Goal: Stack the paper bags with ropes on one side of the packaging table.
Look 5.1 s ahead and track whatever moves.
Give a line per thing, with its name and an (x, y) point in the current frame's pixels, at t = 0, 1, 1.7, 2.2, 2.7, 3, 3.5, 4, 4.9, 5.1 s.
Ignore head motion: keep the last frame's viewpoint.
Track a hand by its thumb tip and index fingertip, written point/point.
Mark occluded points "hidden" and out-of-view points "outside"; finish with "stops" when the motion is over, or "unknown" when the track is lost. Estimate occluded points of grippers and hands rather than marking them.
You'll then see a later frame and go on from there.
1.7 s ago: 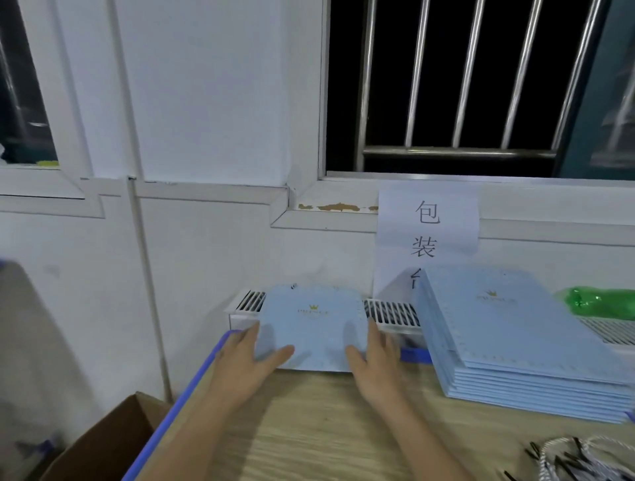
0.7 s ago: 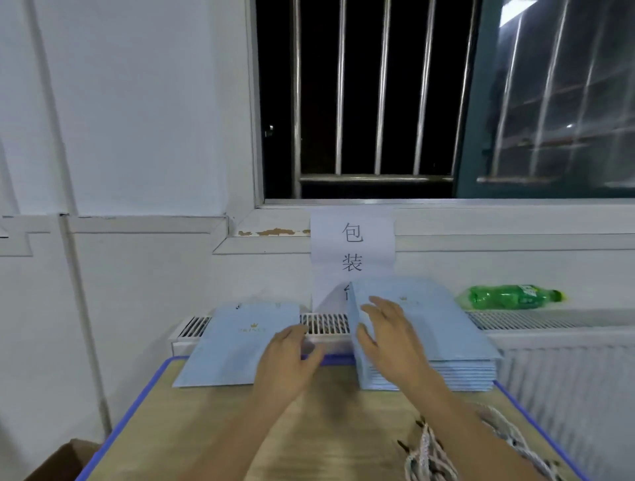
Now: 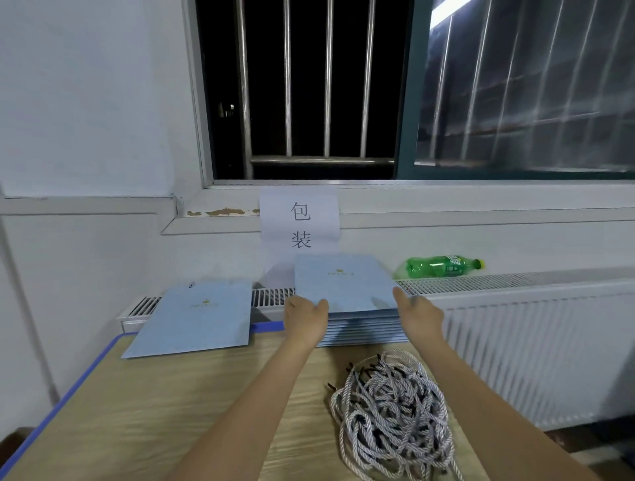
light blue paper bag: (344, 284) (256, 430) (254, 437) (255, 437) (256, 436) (253, 439) (245, 450) (252, 449) stops
white rope with black tips: hidden hidden (354, 396) (299, 290) (305, 417) (289, 449) (292, 404) (280, 408) stops
left hand: (321, 304)/(300, 311) (152, 426)/(150, 428) (150, 423)/(147, 411) (149, 414)/(144, 418) (147, 417)/(134, 423) (148, 414)/(130, 425) (147, 423)/(125, 438) (146, 425)/(146, 428) (136, 419)/(136, 434) (127, 421)/(125, 435)
right hand: (398, 286)/(399, 314) (320, 351)/(327, 364) (350, 378)/(348, 390) (306, 249)/(305, 256) (311, 387)/(293, 370) (252, 453)/(257, 447) (183, 392)/(167, 400) (177, 393)/(162, 396) (163, 402)/(153, 396) (164, 402)/(164, 406)

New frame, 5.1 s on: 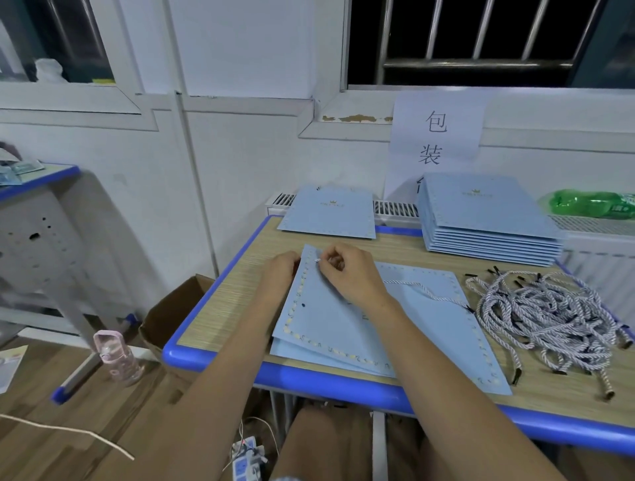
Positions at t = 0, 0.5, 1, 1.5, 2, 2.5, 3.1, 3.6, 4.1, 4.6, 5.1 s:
light blue paper bag: (377, 317) (379, 319) (377, 312) (371, 310) (363, 311) (375, 340) (373, 346) (373, 343) (369, 345) (367, 347) (365, 349)
white rope with black tips: (411, 286) (408, 288) (340, 239) (360, 263) (373, 269) (371, 258) (356, 254) (348, 256) (347, 249) (340, 245) (333, 259)
left hand: (294, 266)/(298, 272) (309, 265)/(301, 276) (307, 264)/(288, 270) (304, 265)/(274, 270) (298, 260)/(301, 248) (331, 263)/(335, 247) (333, 262)/(334, 248) (334, 261)/(339, 253) (349, 246)/(346, 259) (335, 252)/(336, 257) (324, 257)/(322, 258)
right hand: (320, 260)/(321, 262) (318, 264)/(324, 273) (331, 233)/(339, 252) (380, 264)/(378, 260) (377, 314)/(382, 318) (368, 267)/(372, 267) (348, 267)/(354, 267) (340, 261)/(346, 259) (345, 257)/(347, 252) (337, 260)/(340, 236) (334, 265)/(338, 251)

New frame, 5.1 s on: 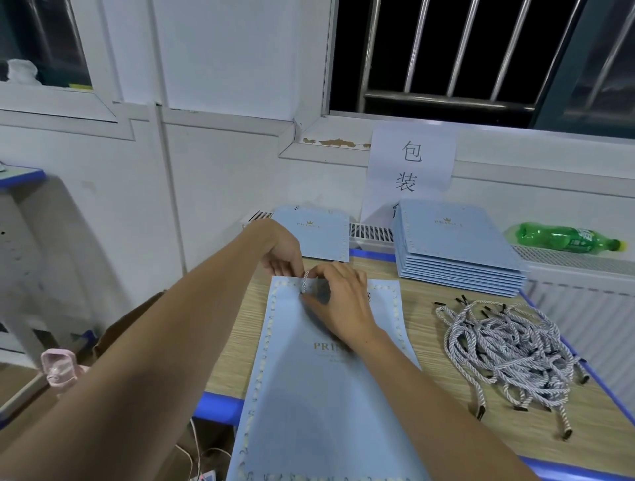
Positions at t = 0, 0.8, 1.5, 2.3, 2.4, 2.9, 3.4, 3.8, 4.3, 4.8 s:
light blue paper bag: (330, 379) (335, 379) (336, 381) (314, 297) (311, 303) (318, 346) (353, 362) (354, 369) (364, 369) (364, 370)
white rope with black tips: (302, 283) (339, 234) (365, 269) stops
white rope with black tips: hidden hidden hidden hidden hidden (438, 325) (446, 325) (460, 294) (401, 309) (399, 307)
left hand: (294, 279)/(292, 280) (320, 281)/(301, 299) (302, 262)/(287, 266) (343, 192)/(338, 182) (371, 196)/(365, 209) (376, 315)/(371, 293) (347, 286)/(344, 270) (338, 305)/(327, 276) (336, 309)/(313, 278) (331, 309)/(314, 280)
right hand: (303, 289)/(308, 274) (349, 269)/(332, 235) (330, 301)/(346, 276) (335, 231)/(330, 235) (338, 233)/(324, 235) (424, 283)/(417, 294) (433, 294)/(451, 299) (440, 227)/(434, 228) (326, 291)/(323, 290) (320, 296)/(321, 295)

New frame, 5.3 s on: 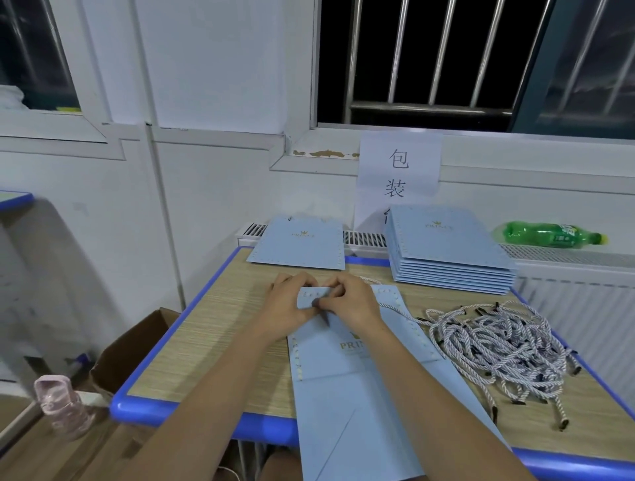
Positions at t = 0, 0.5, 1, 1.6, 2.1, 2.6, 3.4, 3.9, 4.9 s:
light blue paper bag: (367, 375) (367, 375) (367, 373) (364, 376) (365, 376) (366, 373) (363, 373) (351, 366) (349, 366)
white rope with black tips: (395, 310) (396, 310) (394, 306) (393, 312) (394, 311) (394, 309) (394, 308) (385, 308) (382, 303)
left hand: (322, 306)/(318, 291) (309, 295)/(311, 290) (307, 293)/(310, 290) (313, 304)/(313, 292) (317, 301)/(317, 291) (316, 287)/(321, 290) (298, 292)/(298, 299) (298, 290)/(309, 290) (306, 285)/(312, 284)
right hand: (311, 302)/(322, 291) (316, 301)/(320, 291) (319, 297)/(319, 289) (315, 302)/(314, 291) (318, 303)/(316, 290) (321, 296)/(320, 282) (310, 300)/(309, 299) (308, 290)/(309, 291) (307, 287)/(313, 278)

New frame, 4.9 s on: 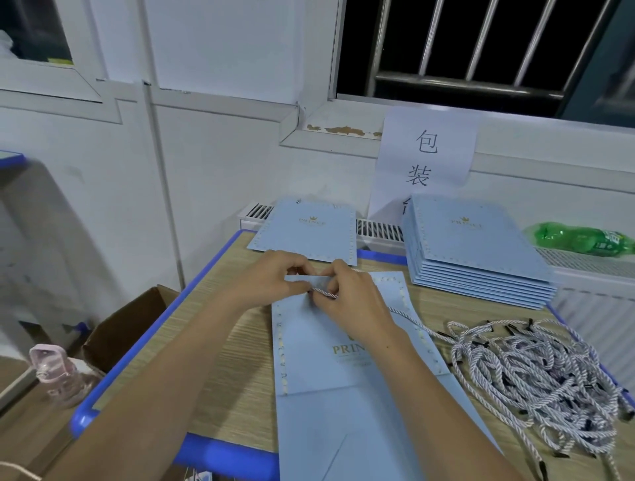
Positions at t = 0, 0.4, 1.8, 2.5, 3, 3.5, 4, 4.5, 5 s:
light blue paper bag: (355, 383) (354, 386) (353, 382) (352, 381) (352, 381) (351, 382) (351, 382) (351, 373) (350, 371)
white rope with black tips: (399, 313) (400, 323) (339, 268) (334, 260) (362, 272) (362, 273) (361, 279) (367, 271) (366, 269)
left hand: (312, 284)/(319, 284) (303, 282)/(303, 290) (305, 280)/(318, 287) (321, 248)/(318, 259) (353, 286)/(351, 285) (363, 300)/(354, 294) (369, 301)/(356, 286) (367, 290)/(366, 287) (358, 271)/(354, 280)
right hand: (313, 287)/(320, 276) (305, 286)/(316, 277) (330, 259)/(330, 248) (381, 300)/(381, 305) (377, 280)/(378, 286) (369, 289)/(376, 287) (359, 292)/(367, 289) (366, 284)/(374, 280) (365, 284)/(374, 278)

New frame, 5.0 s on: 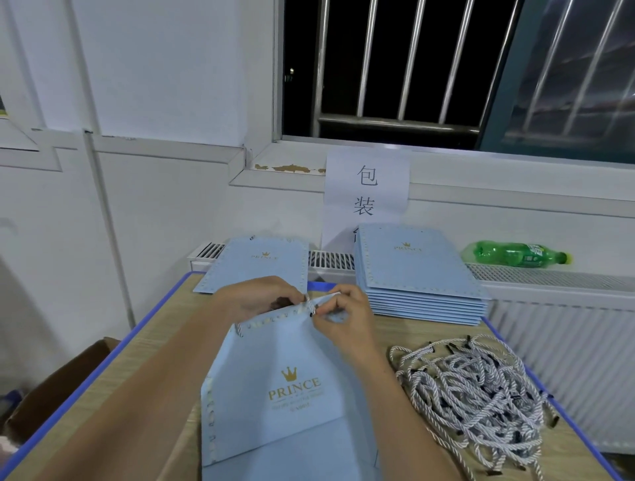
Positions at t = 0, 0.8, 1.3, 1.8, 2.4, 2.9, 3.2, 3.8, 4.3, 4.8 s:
light blue paper bag: (298, 412) (293, 420) (293, 421) (295, 421) (293, 423) (294, 423) (291, 420) (278, 384) (278, 408) (276, 404)
white rope with black tips: (310, 303) (294, 311) (296, 311) (291, 301) (267, 305) (297, 294) (274, 308) stops
left hand: (302, 305)/(300, 314) (295, 315)/(303, 324) (303, 311)/(293, 321) (305, 325)/(304, 328) (263, 297)/(270, 301) (294, 282)/(292, 293) (264, 285)/(241, 305) (229, 322)/(210, 286) (282, 325)/(287, 298) (247, 327)/(212, 297)
right hand: (311, 318)/(315, 312) (305, 323)/(310, 315) (298, 321)/(310, 312) (308, 304)/(310, 306) (324, 321)/(309, 319) (310, 322)/(323, 306) (303, 328)/(332, 320) (333, 301)/(337, 304) (288, 328)/(292, 300) (314, 314)/(331, 312)

